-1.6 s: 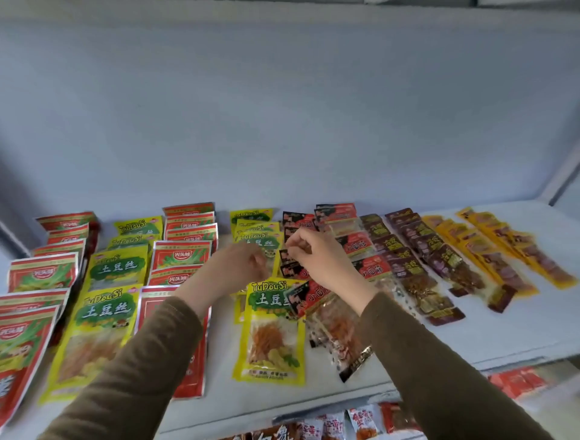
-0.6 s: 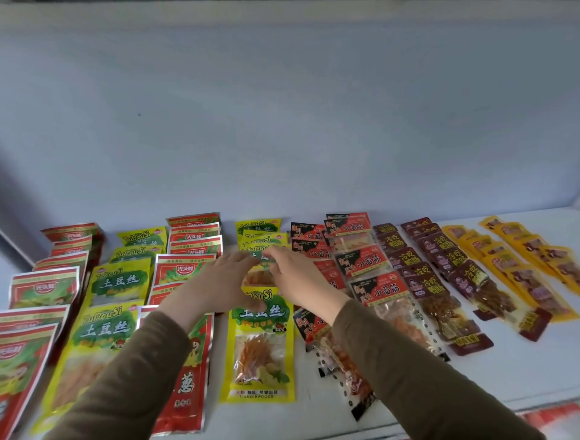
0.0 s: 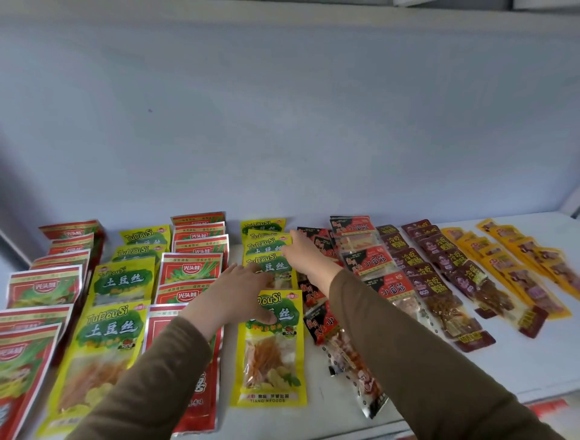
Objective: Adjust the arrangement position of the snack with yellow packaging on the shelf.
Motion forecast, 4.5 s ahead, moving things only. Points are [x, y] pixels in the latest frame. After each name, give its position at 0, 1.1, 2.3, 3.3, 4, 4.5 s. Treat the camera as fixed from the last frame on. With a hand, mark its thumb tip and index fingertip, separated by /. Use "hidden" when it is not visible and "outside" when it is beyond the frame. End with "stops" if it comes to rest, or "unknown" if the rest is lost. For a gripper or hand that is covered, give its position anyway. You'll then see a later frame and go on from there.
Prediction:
bunch of yellow potato snack packets: [268, 254] [266, 245] [262, 243] [262, 245] [263, 251] [259, 251]
left hand: [277, 318]/[275, 273] [269, 252]/[254, 229] [246, 212]/[244, 217] [261, 243]/[242, 226] [255, 238]/[229, 207] [261, 297]/[258, 289]
right hand: [288, 246]/[291, 226] [274, 219]/[279, 220] [261, 218]/[269, 224] [268, 227]/[269, 229] [270, 233]/[283, 221] [286, 303]/[291, 286]

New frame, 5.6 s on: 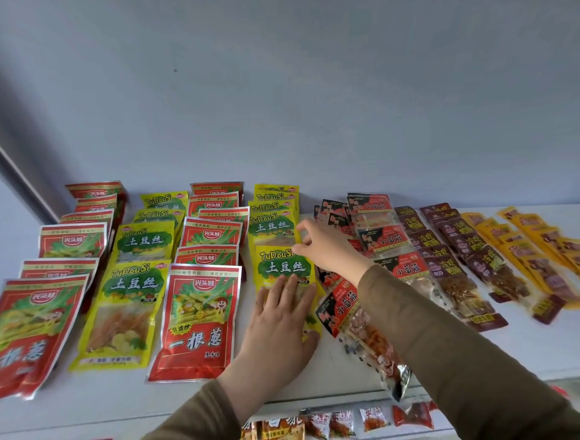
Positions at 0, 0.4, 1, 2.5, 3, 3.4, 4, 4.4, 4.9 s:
yellow potato snack packet: [285, 292] [278, 292] [270, 298] [270, 299] [274, 301] [272, 303] [279, 312] [279, 313] [282, 318]
left hand: [319, 324]/[315, 278] [320, 286]/[319, 259] [321, 295]/[313, 275] [308, 295]/[291, 257] [290, 274]/[264, 240] [288, 265]/[250, 234] [286, 261]/[252, 227] [289, 240]/[236, 216] [272, 239]/[269, 234]
right hand: [292, 245]/[297, 227] [296, 203]/[297, 204] [287, 211]/[288, 210] [288, 202]/[297, 205] [309, 236]/[312, 213] [303, 236]/[303, 212] [302, 209]/[301, 197] [294, 220]/[295, 204] [299, 210]/[294, 199]

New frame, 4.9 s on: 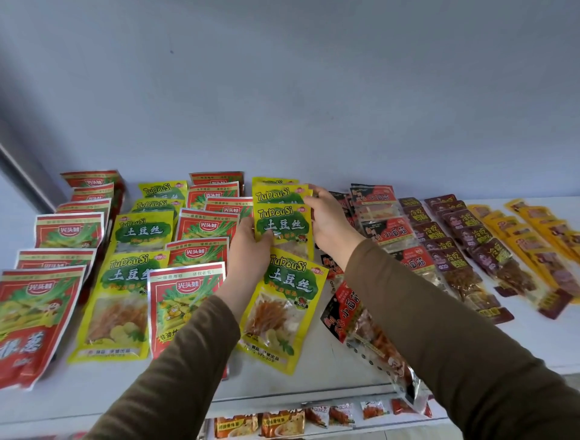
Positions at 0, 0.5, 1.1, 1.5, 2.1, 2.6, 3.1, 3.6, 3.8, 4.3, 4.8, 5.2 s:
red and green snack packet: [187, 323] [187, 323] [187, 323] [187, 323] [187, 323] [187, 323] [193, 330] [190, 332] [185, 333] [194, 334] [196, 325] [189, 325]
left hand: [273, 231]/[270, 225] [263, 244]/[255, 222] [302, 334]/[306, 292] [314, 318]/[304, 271] [307, 316]/[298, 270] [265, 302]/[252, 254] [208, 295]/[185, 255] [207, 296]/[177, 252] [203, 296]/[169, 253] [217, 292]/[187, 251] [202, 283]/[166, 248] [228, 311]/[208, 270]
right hand: [301, 200]/[296, 189] [293, 197]/[295, 187] [294, 208]/[291, 201] [291, 220]/[285, 210] [299, 228]/[289, 216] [277, 208]/[279, 182] [213, 240]/[222, 225] [212, 237]/[228, 217] [212, 239]/[220, 223] [218, 234]/[228, 221] [240, 228]/[229, 217] [227, 230]/[218, 228]

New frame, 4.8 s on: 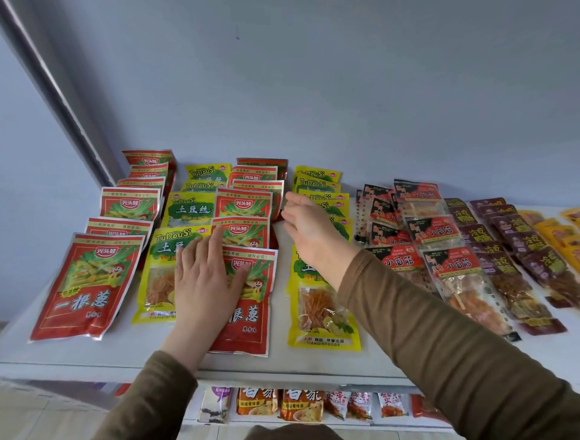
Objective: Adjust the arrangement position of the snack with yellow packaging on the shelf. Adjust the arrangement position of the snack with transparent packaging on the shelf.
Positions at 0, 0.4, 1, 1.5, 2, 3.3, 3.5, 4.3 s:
transparent snack packet with red and black top: [406, 289] [406, 289] [406, 289] [406, 289] [406, 289] [406, 289] [406, 289] [419, 310]
bunch of transparent snack packets with red and black tops: [382, 218] [382, 218] [382, 218] [382, 218] [382, 218] [382, 218] [382, 218] [400, 224]
stack of transparent snack packets with red and black tops: [445, 255] [445, 255] [445, 255] [445, 255] [445, 255] [445, 255] [445, 255] [490, 262]
left hand: [249, 262]/[217, 226] [274, 290]/[255, 250] [276, 292]/[255, 254] [276, 290]/[255, 253] [275, 289]/[254, 253] [354, 294]/[339, 251] [416, 302]/[389, 260] [455, 297]/[434, 252]
right hand: [287, 213]/[277, 202] [274, 214]/[264, 212] [274, 226]/[265, 220] [268, 230]/[258, 223] [263, 233]/[258, 228] [371, 212]/[363, 201] [394, 216]/[390, 203] [429, 210]/[417, 200]

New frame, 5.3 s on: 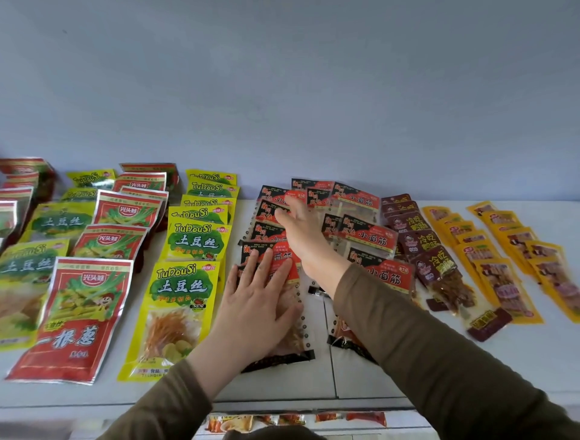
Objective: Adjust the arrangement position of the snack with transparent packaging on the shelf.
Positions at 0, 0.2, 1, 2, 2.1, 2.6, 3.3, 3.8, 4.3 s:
transparent snack packet with red and black top: [275, 311] [273, 313] [275, 319] [274, 325] [274, 325] [274, 325] [276, 312] stops
bunch of transparent snack packets with red and black tops: [275, 225] [273, 224] [270, 223] [272, 216] [271, 210] [272, 207] [267, 209] [266, 216] [266, 216]
left hand: [300, 298]/[288, 251] [300, 300]/[284, 247] [296, 254]/[283, 221] [260, 200]/[247, 200] [262, 190]/[260, 200] [257, 185]/[243, 173] [293, 288]/[278, 247] [259, 283]/[232, 242] [247, 299]/[220, 248]
right hand: [278, 208]/[285, 194] [282, 208]/[288, 192] [291, 192]/[295, 187] [286, 196]/[290, 189] [289, 193]/[285, 185] [287, 189]/[278, 193] [285, 194]/[276, 194] [292, 227]/[303, 215] [291, 252]/[299, 229]

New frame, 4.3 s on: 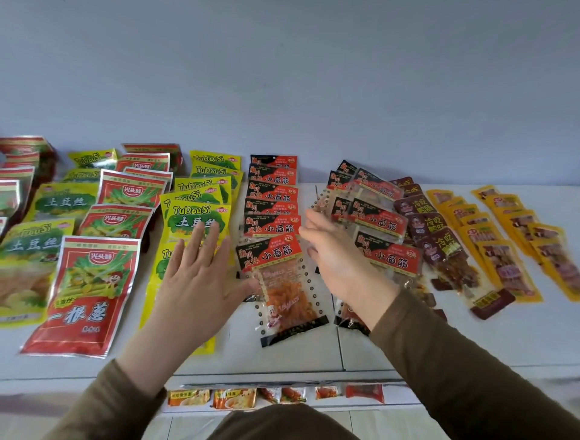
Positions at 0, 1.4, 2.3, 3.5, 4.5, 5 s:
transparent snack packet with red and black top: [281, 289] [271, 294] [262, 298] stops
stack of transparent snack packets with red and black tops: [373, 241] [373, 241] [373, 241] [373, 241] [356, 248] [350, 250]
left hand: [257, 277]/[227, 227] [314, 274]/[302, 235] [156, 237]/[150, 212] [260, 208]/[254, 175] [400, 251]/[384, 219] [376, 242]/[367, 214]
right hand: [298, 232]/[306, 210] [286, 182]/[296, 179] [220, 245]/[228, 213] [299, 205]/[298, 190] [417, 199]/[413, 184] [394, 236]/[393, 210]

